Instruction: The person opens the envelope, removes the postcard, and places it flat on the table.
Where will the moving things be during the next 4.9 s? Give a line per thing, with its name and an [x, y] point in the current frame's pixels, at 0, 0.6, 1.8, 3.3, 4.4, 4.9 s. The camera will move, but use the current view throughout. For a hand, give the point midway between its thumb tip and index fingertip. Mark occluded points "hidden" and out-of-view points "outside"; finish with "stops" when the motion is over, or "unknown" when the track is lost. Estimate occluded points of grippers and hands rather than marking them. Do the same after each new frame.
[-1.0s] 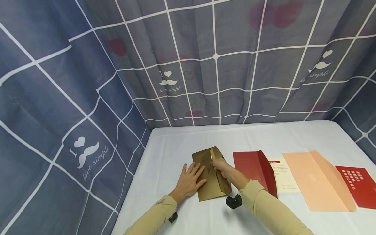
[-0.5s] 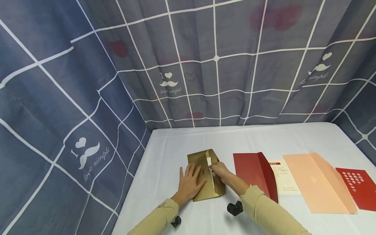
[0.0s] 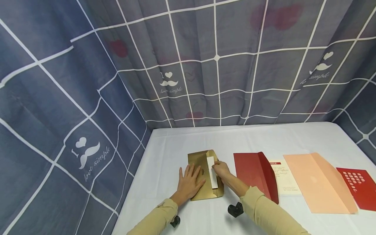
gold envelope: [204, 175] [201, 175] [195, 176] [186, 174] [192, 174] [198, 174]
white postcard with dark text: [212, 172] [211, 171] [210, 172] [218, 172] [224, 173] [223, 173]
left hand: [201, 175] [199, 174] [193, 176] [186, 174] [192, 173] [198, 174]
right hand: [213, 166] [216, 165] [218, 167] [228, 167] [234, 168] [234, 169]

